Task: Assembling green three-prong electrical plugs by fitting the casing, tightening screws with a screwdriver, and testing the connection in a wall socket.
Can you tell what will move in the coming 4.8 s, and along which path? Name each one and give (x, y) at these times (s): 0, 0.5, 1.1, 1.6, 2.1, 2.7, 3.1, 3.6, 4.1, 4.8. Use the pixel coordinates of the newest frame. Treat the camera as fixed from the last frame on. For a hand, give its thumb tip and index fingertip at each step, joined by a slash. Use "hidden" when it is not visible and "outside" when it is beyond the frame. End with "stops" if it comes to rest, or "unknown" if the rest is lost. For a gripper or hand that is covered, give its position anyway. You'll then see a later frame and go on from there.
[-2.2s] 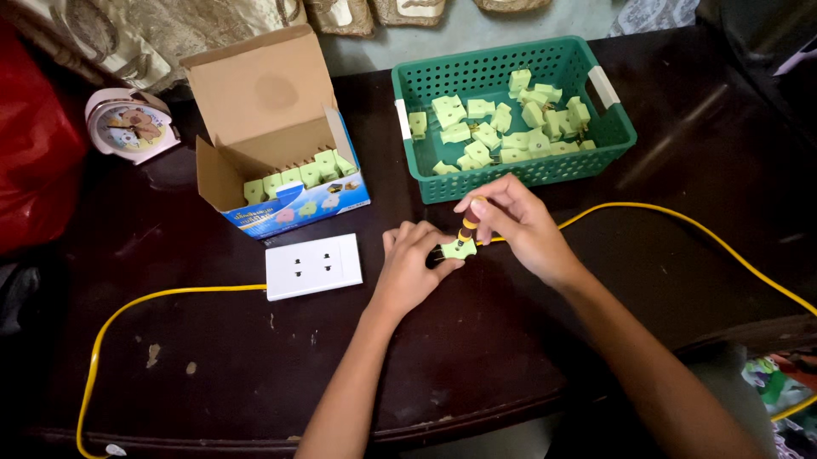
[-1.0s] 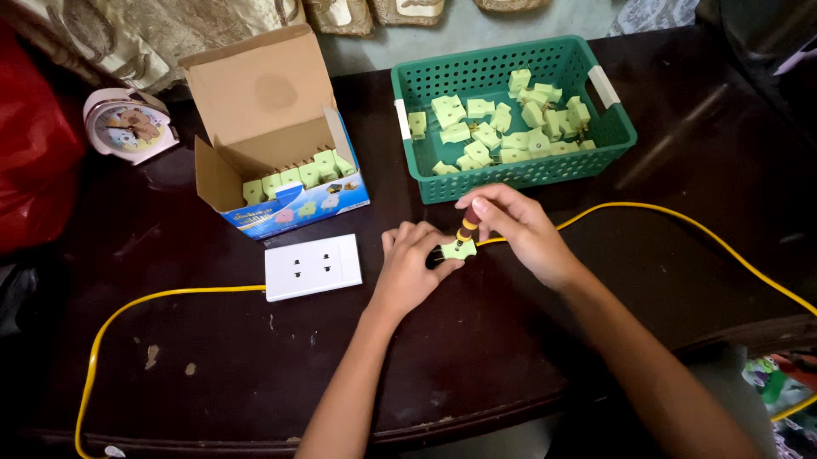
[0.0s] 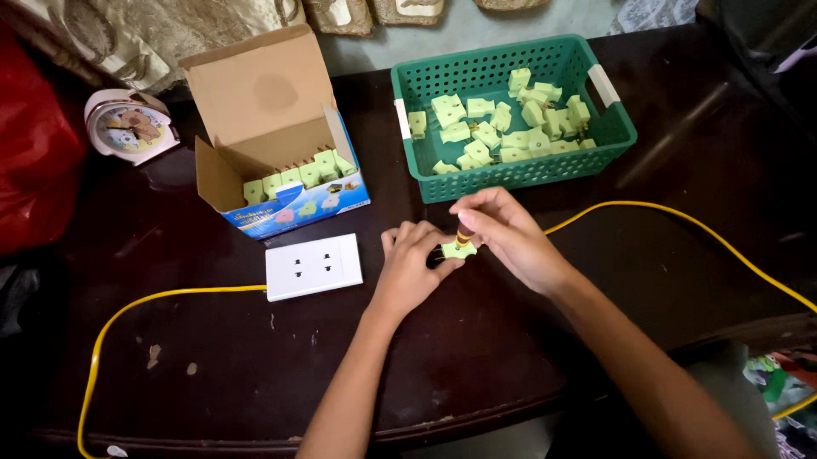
right hand: (466, 214)/(466, 202) (492, 185)/(473, 188) (491, 186)/(486, 187) (483, 191)/(475, 194) (483, 191)/(467, 178) (478, 197)/(473, 200) (481, 198)/(457, 195) (483, 197)/(474, 192) (485, 194)/(464, 197) (480, 199)/(472, 202)

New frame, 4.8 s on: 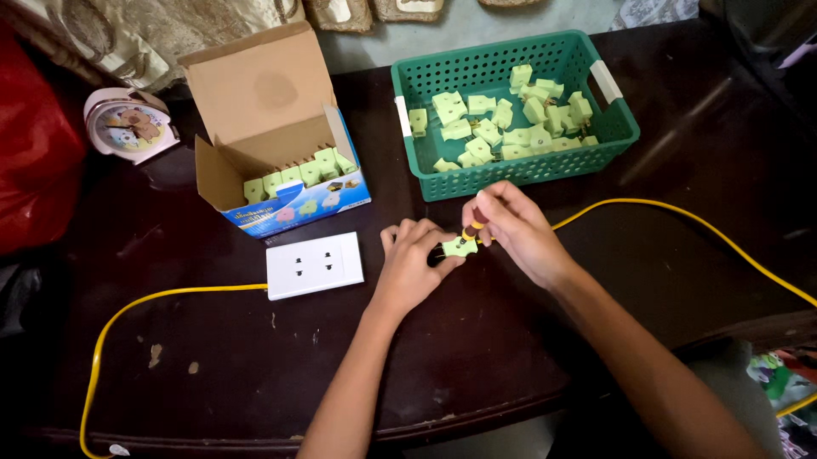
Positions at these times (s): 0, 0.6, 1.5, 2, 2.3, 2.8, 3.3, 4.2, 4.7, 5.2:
maroon and yellow screwdriver: (475, 226) (473, 221) (477, 214) (490, 201) (489, 203) (489, 205) (492, 201) (484, 209) (492, 208) (531, 229)
green plug casing half: (460, 246) (459, 247) (459, 247) (452, 243) (462, 265) (464, 260) (458, 243) (464, 271) stops
green plug casing half: hidden hidden hidden hidden hidden (469, 274) (473, 286) (473, 286) (473, 286) (475, 294)
left hand: (459, 263)/(454, 239) (458, 263)/(454, 240) (458, 263)/(454, 240) (454, 259)/(447, 236) (462, 283)/(456, 262) (464, 278)/(459, 257) (449, 245)/(454, 240) (458, 256)/(451, 243) (456, 250)/(452, 248) (456, 285)/(457, 273)
right hand: (481, 197)/(473, 199) (488, 188)/(461, 190) (483, 198)/(467, 183) (503, 182)/(485, 169) (497, 184)/(481, 172) (496, 184)/(481, 173) (501, 180)/(486, 170) (490, 189)/(477, 180) (501, 184)/(486, 176) (566, 208)/(553, 207)

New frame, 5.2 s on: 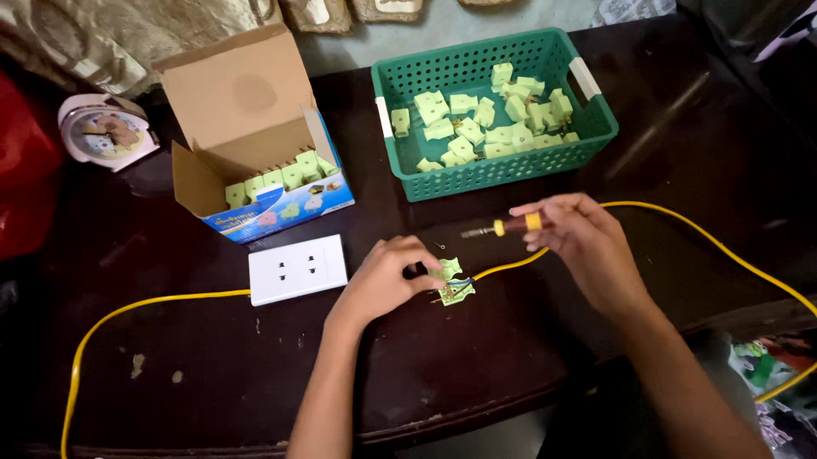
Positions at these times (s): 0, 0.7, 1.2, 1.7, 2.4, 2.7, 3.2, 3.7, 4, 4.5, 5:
maroon and yellow screwdriver: (513, 226) (496, 229) stops
brass plug prong: hidden hidden hidden hidden hidden hidden (455, 286) (452, 274) (405, 238) hidden hidden
brass plug prong: hidden hidden hidden hidden hidden hidden (461, 293) (455, 290) (458, 279) (457, 254) (457, 248)
left hand: (442, 283)/(443, 271) (447, 311)/(449, 284) (452, 314)/(448, 286) (450, 308)/(446, 288) (446, 266)/(450, 267) (445, 265)/(452, 266) (454, 280)/(459, 284) (445, 274)/(451, 274) (395, 242)/(395, 248) (434, 254)/(430, 227) (444, 257)/(448, 254)
right hand: (548, 204)/(535, 204) (498, 249)/(489, 235) (473, 293)/(480, 285) (469, 286)/(465, 288) (471, 273)/(469, 276) (471, 269)/(470, 275) (474, 283)/(474, 290) (473, 279)/(471, 285) (474, 271)/(470, 278) (482, 249)/(475, 251) (477, 249)/(476, 248)

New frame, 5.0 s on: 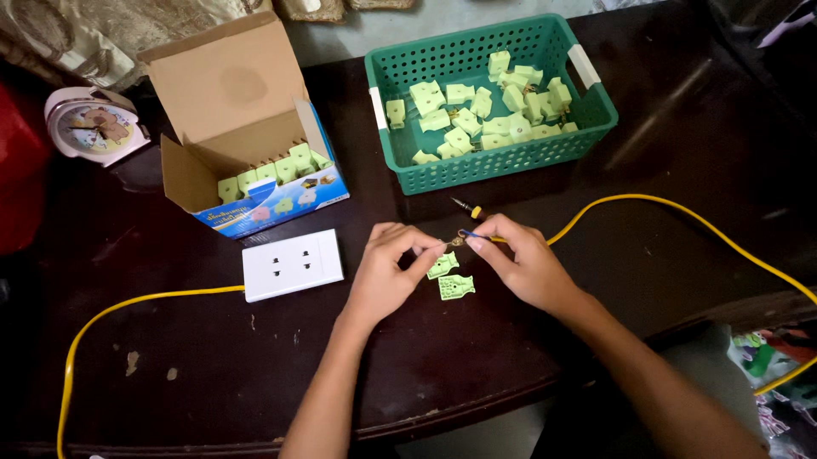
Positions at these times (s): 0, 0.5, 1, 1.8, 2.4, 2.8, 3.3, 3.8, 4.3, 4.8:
maroon and yellow screwdriver: (483, 215) (483, 215) (483, 215) (483, 215) (479, 216) (464, 219) (463, 220) (461, 225) (467, 228) (457, 234)
yellow power cable: (627, 195) (624, 198) (628, 206) (650, 173) (642, 170) stops
brass plug prong: (453, 242) (455, 246) (453, 228) (426, 208) (410, 205) (417, 210) (420, 213) (427, 219) (433, 226) (433, 228)
left hand: (440, 251)/(443, 248) (441, 248)/(446, 251) (443, 243)/(436, 254) (419, 227)/(418, 215) (408, 220)/(405, 203) (417, 225)/(414, 211) (421, 226)/(418, 206) (428, 233)/(424, 216) (435, 241)/(433, 222) (434, 240)/(434, 222)
right hand: (474, 243)/(472, 241) (476, 247)/(474, 254) (472, 238)/(466, 244) (503, 190)/(514, 184) (479, 224)/(486, 213) (468, 225)/(464, 219) (470, 226)/(463, 217) (476, 223)/(464, 214) (470, 238)/(470, 223) (465, 239)/(461, 227)

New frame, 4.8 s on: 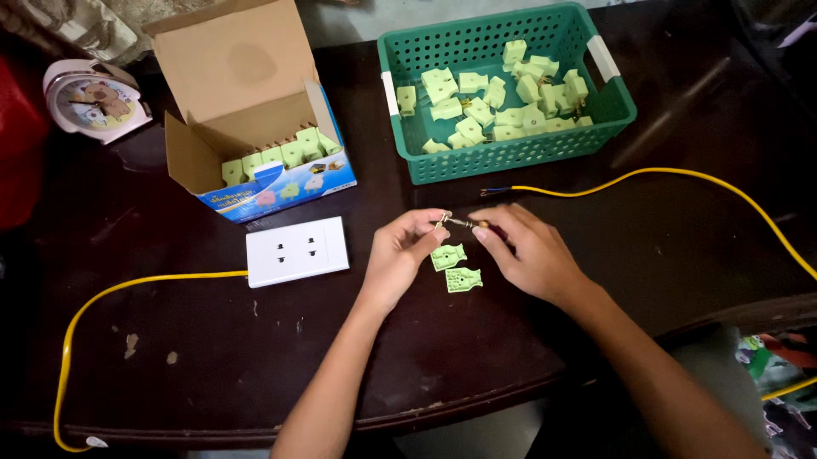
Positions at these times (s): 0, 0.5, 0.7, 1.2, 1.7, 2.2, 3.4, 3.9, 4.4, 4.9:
right hand: (477, 233)/(473, 221) (473, 242)/(487, 223) (473, 240)/(480, 225) (477, 225)/(467, 219) (471, 246)/(488, 217) (471, 234)/(477, 219) (467, 243)/(482, 233) (483, 219)/(467, 206) (467, 248)/(486, 233) (474, 225)/(476, 244)

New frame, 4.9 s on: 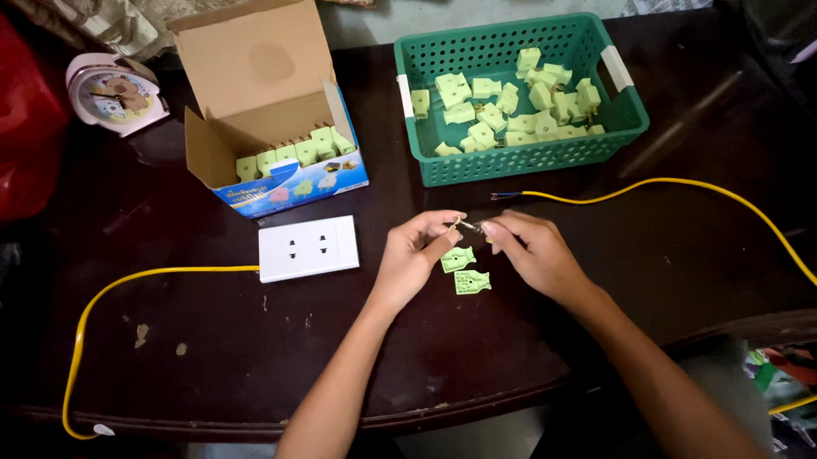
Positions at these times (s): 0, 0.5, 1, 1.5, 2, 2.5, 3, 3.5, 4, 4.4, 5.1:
maroon and yellow screwdriver: (488, 233) (487, 234) (490, 239) (485, 229) (500, 214) (499, 214) (497, 216) (494, 217) (490, 221) (495, 229) (494, 230)
brass plug prong: hidden hidden hidden hidden (417, 225) (417, 225) (417, 225) (417, 225) (420, 218) (444, 213) (454, 211)
brass plug prong: (456, 223) (455, 223) (457, 225) (457, 216) (454, 250) (465, 276) stops
left hand: (460, 238)/(461, 216) (459, 237)/(461, 217) (459, 237)/(462, 217) (459, 231)/(458, 219) (449, 251)/(448, 243) (450, 279)/(462, 280) (442, 282)/(453, 289) (426, 261)/(432, 259) (412, 221)/(406, 223) (440, 218)/(436, 216) (452, 224)/(451, 208)
right hand: (485, 227)/(487, 247) (481, 237)/(488, 240) (488, 225)/(498, 259) (488, 224)/(490, 245) (504, 213)/(505, 229) (504, 214)/(502, 228) (501, 218)/(498, 228) (501, 218)/(497, 229) (496, 221)/(493, 230) (480, 241)/(488, 230) (480, 241)/(483, 229)

